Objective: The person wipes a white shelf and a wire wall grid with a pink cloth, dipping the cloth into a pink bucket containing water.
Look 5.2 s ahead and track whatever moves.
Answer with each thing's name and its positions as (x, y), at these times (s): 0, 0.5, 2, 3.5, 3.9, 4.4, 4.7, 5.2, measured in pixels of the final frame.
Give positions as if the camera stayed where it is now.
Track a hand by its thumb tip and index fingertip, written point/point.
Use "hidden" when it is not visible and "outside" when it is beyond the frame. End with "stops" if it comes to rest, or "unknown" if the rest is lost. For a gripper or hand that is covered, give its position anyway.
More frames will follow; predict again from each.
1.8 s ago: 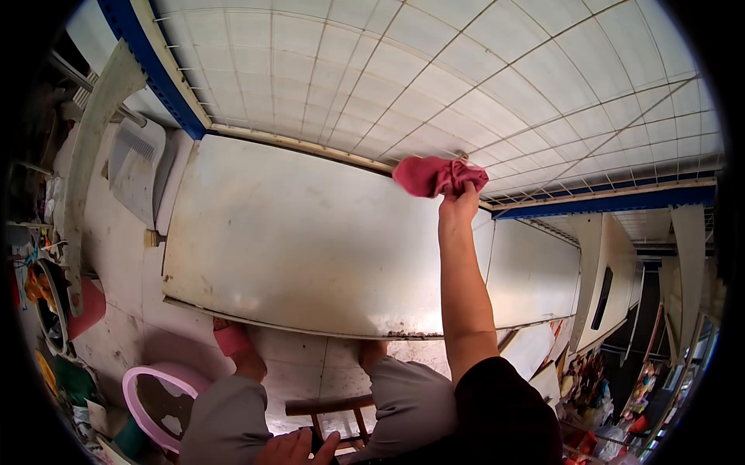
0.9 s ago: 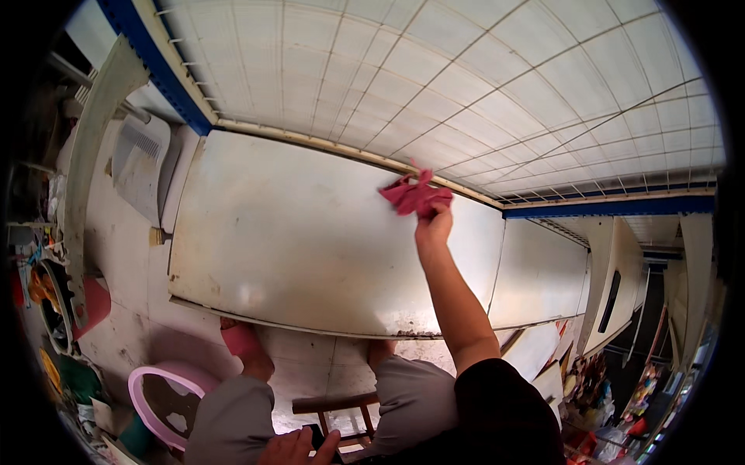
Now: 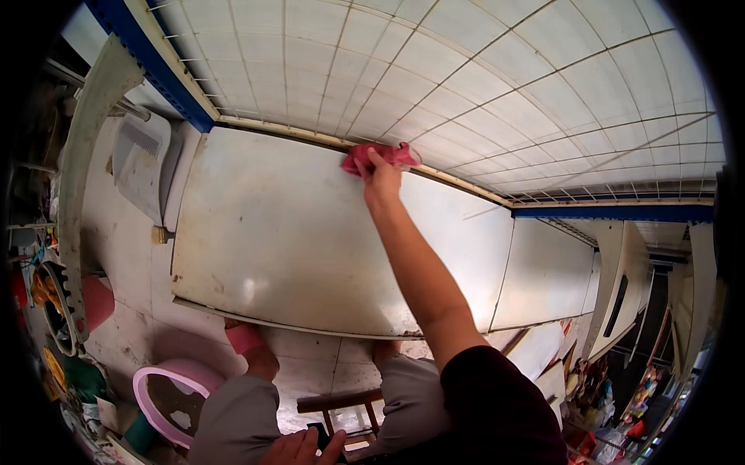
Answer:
pink cloth: (377, 158) (399, 157) (364, 151) (272, 118) (372, 150) (374, 142) (310, 122) (380, 152)
left hand: outside/(341, 437) outside/(341, 437) (341, 464)/(342, 433) (323, 461)/(317, 428) outside/(301, 431) outside/(314, 435) outside/(316, 436) outside/(311, 439)
right hand: (377, 149)/(384, 146) (391, 151)/(403, 147) (363, 141)/(359, 143) (283, 103)/(289, 101) (392, 144)/(389, 138) (412, 143)/(402, 138) (315, 119)/(314, 117) (409, 145)/(402, 141)

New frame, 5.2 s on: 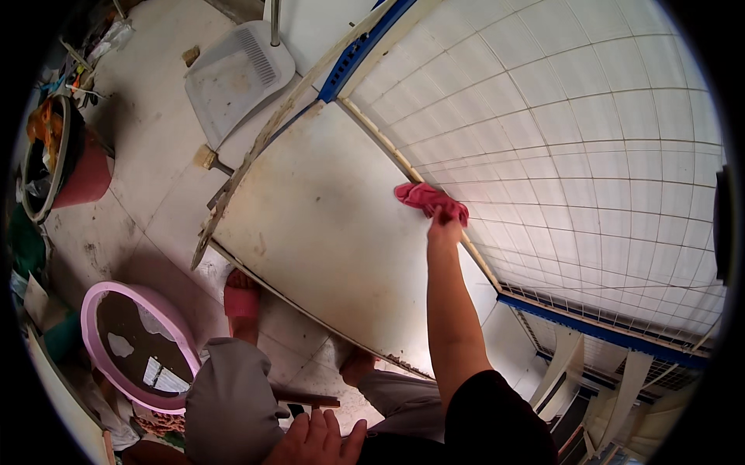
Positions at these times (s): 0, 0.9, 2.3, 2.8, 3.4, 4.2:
pink cloth: (432, 201) (445, 211) (407, 223) (342, 242) (380, 201) (305, 187)
left hand: (346, 449)/(355, 422) (335, 444)/(347, 418) (354, 452)/(360, 419) (355, 460)/(366, 433) (357, 462)/(365, 436) (349, 454)/(356, 425)
right hand: (457, 209)/(453, 202) (435, 205)/(437, 206) (397, 231)/(403, 224) (313, 260)/(319, 252) (352, 199)/(360, 180) (278, 207)/(270, 188)

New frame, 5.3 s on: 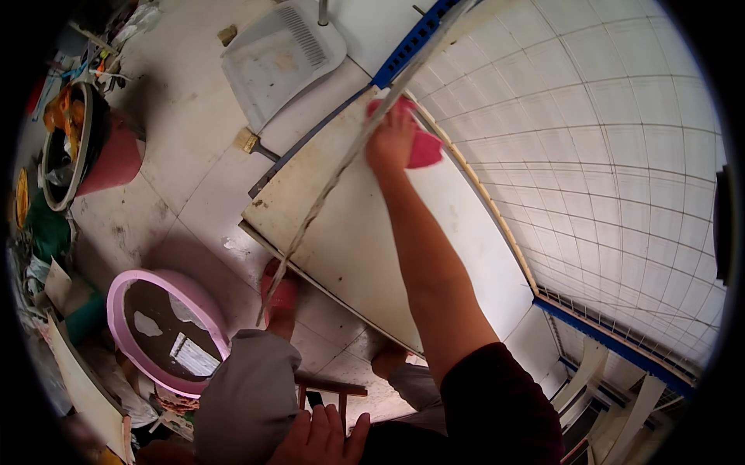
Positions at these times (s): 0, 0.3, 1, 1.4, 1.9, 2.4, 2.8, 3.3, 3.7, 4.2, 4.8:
pink cloth: (407, 135) (386, 113) (363, 124) (328, 155) (395, 145) (297, 221) (349, 267) (322, 251) (309, 237) (410, 191) (412, 185)
left hand: (346, 445)/(358, 416) (343, 439)/(357, 410) (349, 441)/(359, 411) (352, 447)/(362, 415) (354, 455)/(357, 424) outside/(370, 435) outside/(369, 436) (370, 460)/(375, 433) (375, 460)/(379, 430) (369, 459)/(374, 430) (374, 461)/(385, 433)
right hand: (369, 122)/(380, 104) (351, 117)/(361, 89) (329, 140)/(329, 112) (298, 184)/(295, 154) (366, 140)/(372, 119) (275, 253)/(264, 232) (333, 304)/(318, 279) (309, 291)/(295, 263) (285, 275)/(271, 246) (385, 188)/(398, 169) (387, 194)/(398, 169)

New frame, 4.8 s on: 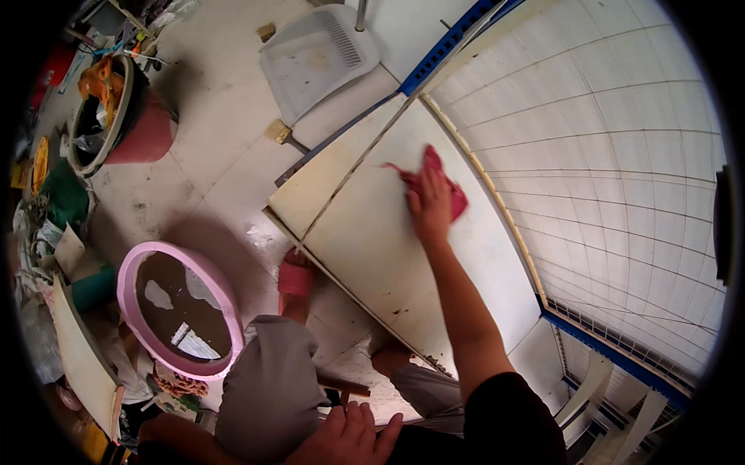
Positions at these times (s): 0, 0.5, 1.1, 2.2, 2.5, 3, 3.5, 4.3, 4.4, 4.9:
pink cloth: (435, 188) (459, 248) (458, 248) (488, 305) (446, 262) (499, 303) (476, 236) (469, 308) (480, 319) (450, 320)
left hand: (378, 446)/(393, 417) (274, 192)/(279, 175) (275, 157)/(269, 176) (283, 163)/(274, 163) (278, 163)/(271, 162) (290, 175)/(279, 172) (280, 173)/(271, 171) (284, 177)/(280, 145) (285, 188)/(290, 151) (430, 437)/(458, 398)
right hand: (411, 195)/(424, 172) (438, 251)/(452, 231) (434, 251)/(448, 232) (475, 292)/(495, 289) (409, 260)/(432, 241) (498, 279)/(512, 281) (455, 234)/(462, 221) (443, 316)/(468, 296) (462, 318)/(485, 306) (423, 319)/(447, 305)

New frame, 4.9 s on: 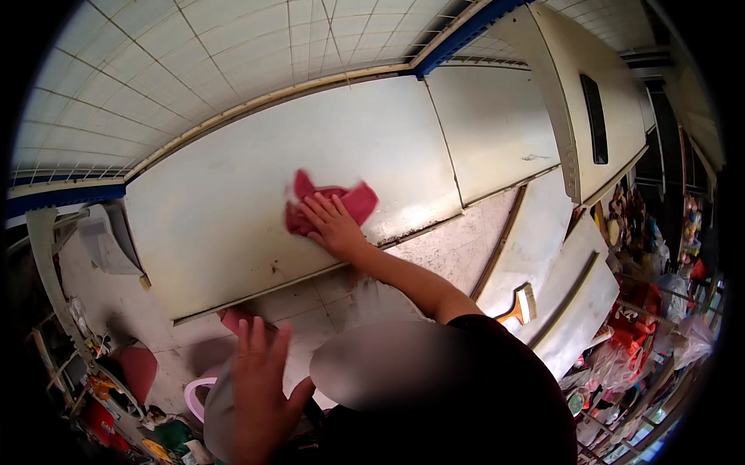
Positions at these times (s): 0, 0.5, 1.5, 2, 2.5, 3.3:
pink cloth: (329, 205) (437, 191) (343, 180) (319, 176) (263, 128) (201, 188)
left hand: (312, 383)/(282, 329) (336, 410)/(318, 361) (322, 405)/(319, 362) (321, 401)/(317, 358) (329, 391)/(332, 356) (318, 411)/(313, 379)
right hand: (309, 236)/(304, 205) (413, 187)/(437, 174) (346, 202)/(354, 165) (337, 193)/(327, 175) (266, 157)/(261, 133) (229, 201)/(212, 187)

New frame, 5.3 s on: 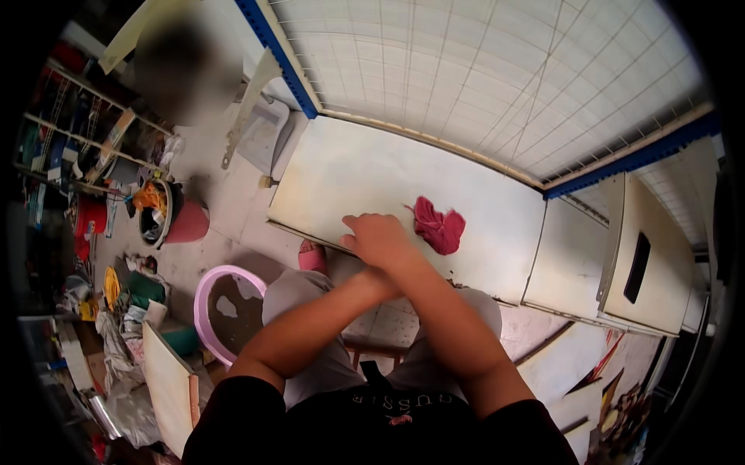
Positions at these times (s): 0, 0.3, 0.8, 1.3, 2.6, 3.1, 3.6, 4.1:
pink cloth: (438, 226) (438, 226) (438, 226) (438, 226) (438, 226) (438, 226) (438, 226) (476, 245)
left hand: (412, 286)/(413, 260) (422, 284)/(423, 259) (434, 276)/(435, 252) (437, 275)/(439, 254) (428, 275)/(431, 258) (387, 283)/(393, 267) (419, 247)/(424, 225) (482, 263)/(484, 248)
right hand: (344, 241)/(351, 231) (349, 245)/(353, 232) (345, 244)/(347, 228) (346, 244)/(348, 227) (337, 245)/(339, 228) (294, 263)/(289, 231) (327, 307)/(319, 256) (408, 294)/(403, 268)

